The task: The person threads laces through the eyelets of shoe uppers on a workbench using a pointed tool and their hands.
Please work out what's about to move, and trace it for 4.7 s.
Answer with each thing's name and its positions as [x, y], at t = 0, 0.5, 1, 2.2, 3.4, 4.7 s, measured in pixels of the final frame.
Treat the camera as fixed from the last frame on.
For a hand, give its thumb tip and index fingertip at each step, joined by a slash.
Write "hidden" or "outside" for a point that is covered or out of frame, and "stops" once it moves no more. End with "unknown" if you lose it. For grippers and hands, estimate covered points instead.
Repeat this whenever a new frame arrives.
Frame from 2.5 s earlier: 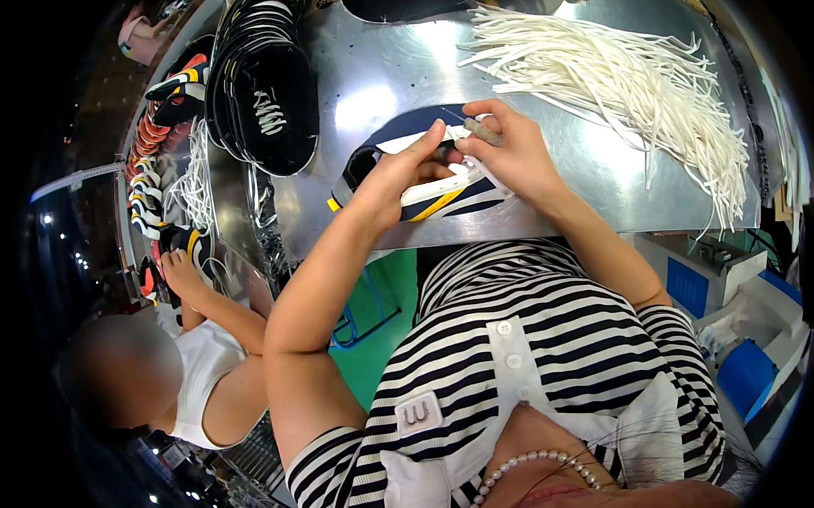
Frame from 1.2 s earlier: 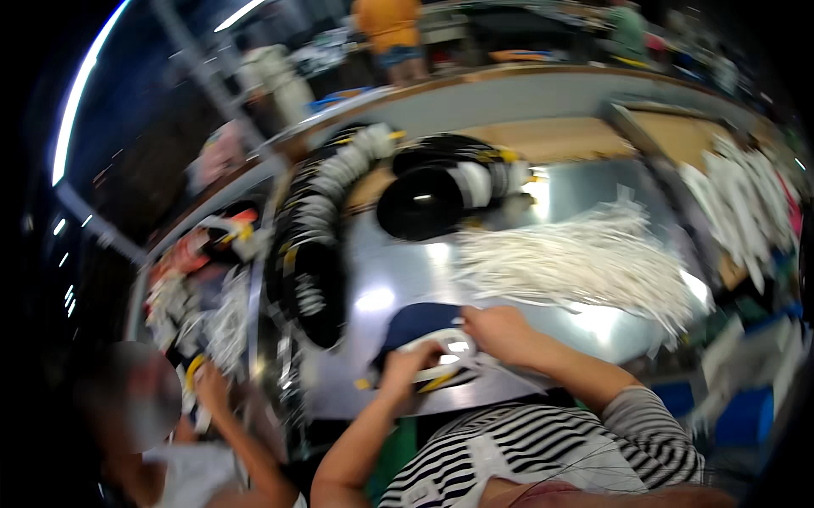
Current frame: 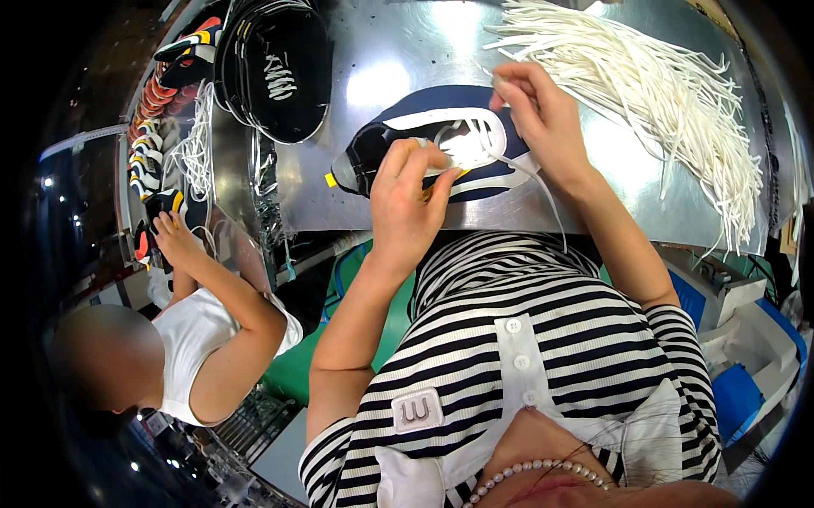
navy and white shoe upper: [439, 140] [445, 129] [443, 141] [432, 172] [616, 101] [478, 117]
white shoelace: [478, 140] [474, 134] [480, 144] [462, 177] [615, 85] [516, 128]
pointed lacing awl: [501, 84] [503, 163] [522, 142] [477, 144] hidden hidden
left hand: [459, 171]/[444, 159] [457, 165]/[437, 154] [461, 178]/[447, 172] [444, 164]/[421, 143] [607, 119]/[543, 60] [490, 144]/[487, 125]
right hand: [500, 87]/[497, 79] [499, 168]/[497, 161] [513, 148]/[508, 132] [464, 151]/[468, 132] [640, 112]/[652, 98] [530, 196]/[525, 186]

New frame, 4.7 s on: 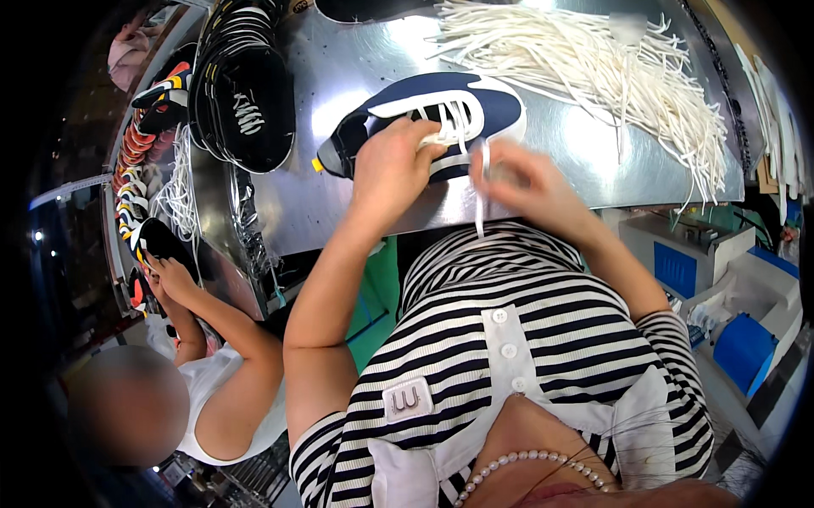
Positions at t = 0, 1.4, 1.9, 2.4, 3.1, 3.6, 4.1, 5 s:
navy and white shoe upper: [426, 124] [435, 121] [396, 233] [368, 151] [408, 149] [397, 156] [406, 149] [435, 138]
white shoelace: [458, 127] [460, 122] [443, 258] [438, 205] [432, 143] [428, 153] [433, 149] [456, 144]
pointed lacing awl: hidden hidden hidden [424, 142] [453, 103] [444, 116] [463, 132] [489, 102]
left hand: [440, 147]/[436, 130] [470, 152]/[455, 143] [443, 260]/[431, 258] [411, 181]/[404, 180] [412, 136]/[380, 112] [419, 134]/[391, 121] [423, 140]/[395, 122] [434, 136]/[409, 105]
right hand: [480, 185]/[476, 177] [477, 140]/[486, 124] [461, 229]/[439, 215] [420, 160]/[417, 146] [425, 118]/[419, 113] [420, 126]/[418, 121] [445, 131]/[452, 126] [476, 109]/[477, 104]

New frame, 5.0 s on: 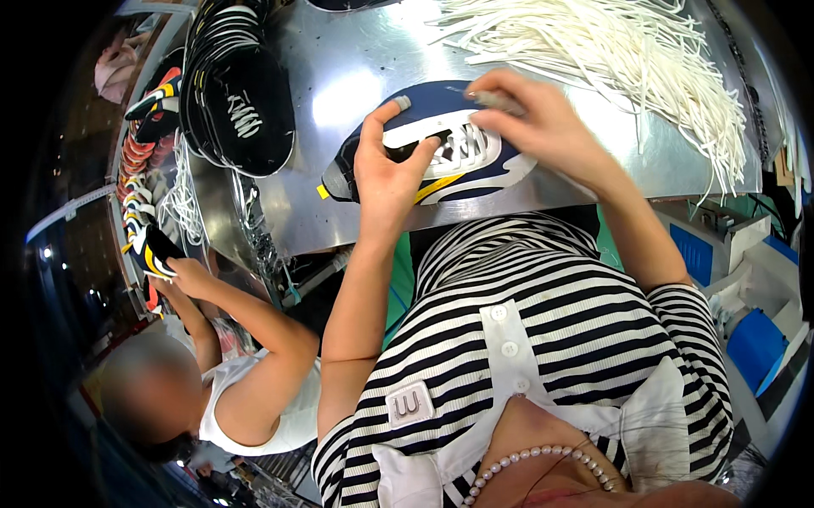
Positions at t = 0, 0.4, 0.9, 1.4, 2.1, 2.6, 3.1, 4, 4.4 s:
navy and white shoe upper: [435, 142] [438, 137] [422, 143] [414, 122] [466, 129] [433, 134] [435, 128] [425, 264] [429, 284]
white shoelace: [459, 147] [459, 141] [431, 141] [438, 117] [456, 117] [454, 125] [452, 121] [452, 262] [447, 314]
pointed lacing awl: [493, 100] [487, 138] [467, 218] [482, 153] [467, 139] [507, 166] hidden hidden hidden
left hand: [433, 140]/[404, 107] [446, 140]/[420, 100] [408, 120]/[396, 107] [440, 171]/[420, 138] [451, 137]/[436, 128] [447, 161]/[433, 150] [453, 175]/[444, 159] [443, 307]/[433, 272] [409, 350]/[377, 341]
right hand: [478, 110]/[480, 102] [482, 125]/[468, 105] [450, 228]/[434, 226] [488, 161]/[485, 155] [471, 113]/[471, 101] [485, 163]/[486, 159] [473, 163]/[478, 162] [476, 196]/[473, 183] [487, 198]/[481, 183]

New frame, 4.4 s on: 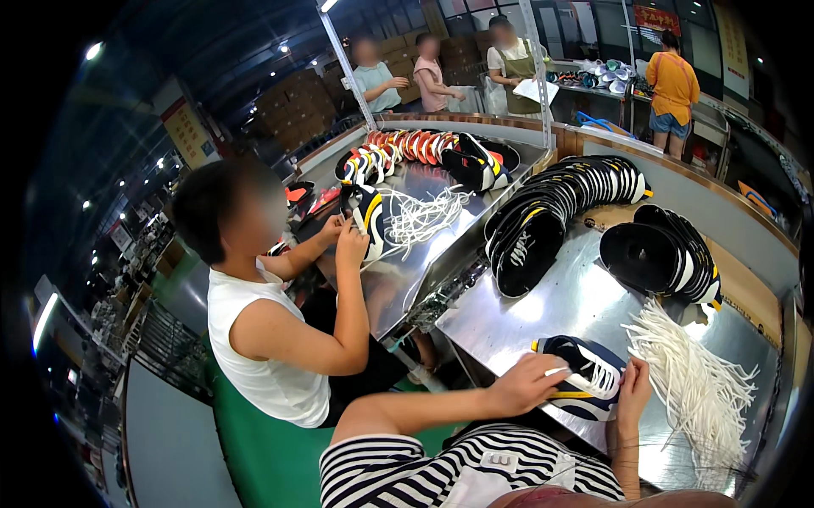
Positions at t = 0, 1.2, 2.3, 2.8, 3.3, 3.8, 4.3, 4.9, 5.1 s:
navy and white shoe upper: [585, 377] [538, 250] [543, 246] stops
white shoelace: [603, 380] [533, 254] [536, 249] stops
navy and white shoe upper: [639, 258] [639, 258] [639, 258] [639, 258] [639, 258] [643, 252] [560, 324] [562, 335] [563, 330]
left hand: [554, 392]/[563, 369] [583, 219]/[560, 214] outside outside [602, 209]/[600, 153] [611, 234]/[606, 228] [602, 358]/[616, 340] [574, 337]/[560, 328] [578, 333]/[560, 326]
right hand: [629, 366]/[629, 362] [629, 338]/[630, 332] unknown

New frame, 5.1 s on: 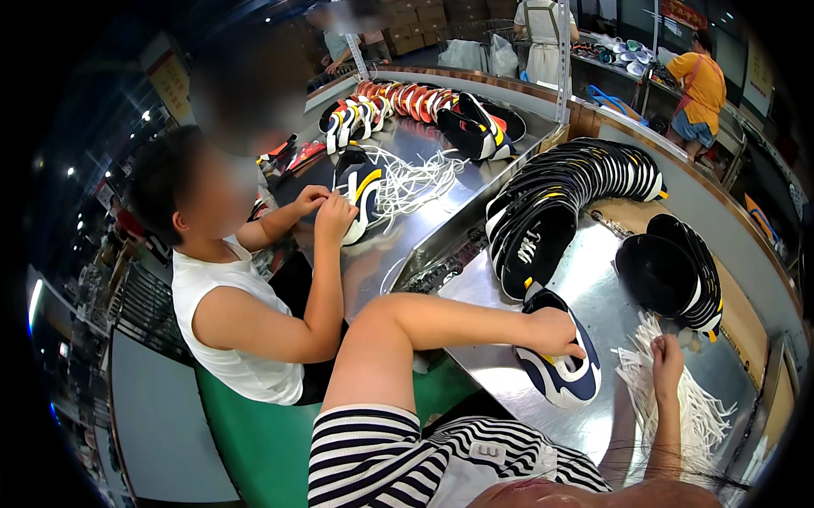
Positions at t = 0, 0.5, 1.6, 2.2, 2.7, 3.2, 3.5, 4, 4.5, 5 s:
pointed lacing awl: hidden hidden hidden [648, 341] [638, 359] [652, 349] hidden hidden hidden [650, 346]
navy and white shoe upper: [557, 348] [573, 354] [574, 299] [616, 290] [621, 311] [619, 310] [644, 343] [694, 383] [622, 324] [597, 301]
white shoelace: hidden [591, 402] [631, 376] [622, 347] [621, 359] [630, 348] [649, 379] [671, 421] [616, 359] [594, 364]
left hand: [574, 359]/[554, 346] [598, 353]/[584, 356] [592, 308]/[601, 314] [629, 297]/[636, 308] [631, 326]/[633, 327] [639, 327]/[639, 329] [659, 353]/[658, 351] [697, 387]/[690, 389] [620, 332]/[626, 326] [601, 328]/[603, 319]
right hand: [656, 346]/[658, 346] [640, 373]/[636, 371] [659, 370]/[656, 370] [641, 330]/[637, 331] [628, 352]/[627, 351] [648, 345]/[651, 338] [663, 360]/[664, 352] [758, 437]/[764, 428] [656, 342]/[669, 326] [642, 334]/[639, 333]

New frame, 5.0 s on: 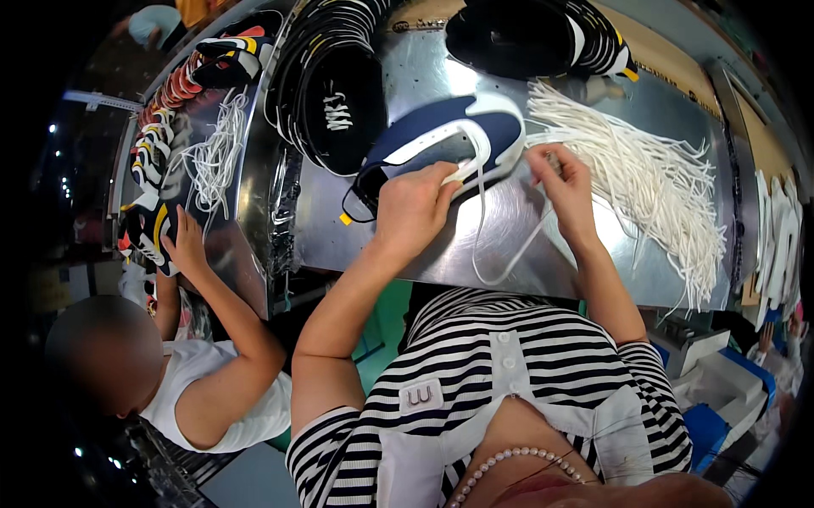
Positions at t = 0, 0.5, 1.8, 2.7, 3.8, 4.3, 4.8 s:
pointed lacing awl: [551, 163] [566, 167] [541, 177] hidden hidden [558, 191] [548, 249]
navy and white shoe upper: [435, 152] [551, 115] [481, 180] [451, 219] [456, 240] [470, 193] [455, 259]
white shoelace: [486, 229] [553, 214] [533, 207] [502, 228] [500, 287] [500, 250] [480, 325]
left hand: [461, 183]/[456, 171] [560, 169]/[563, 153] [524, 195]/[509, 191] [494, 237]/[488, 225] [488, 278]/[488, 279] [473, 209]/[474, 204] [463, 282]/[463, 277]
right hand: [528, 155]/[525, 153] [553, 172]/[552, 172] [522, 178]/[524, 171] [519, 235]/[521, 233] [522, 251]/[538, 210] [529, 196]/[539, 176] [527, 256]/[531, 233]

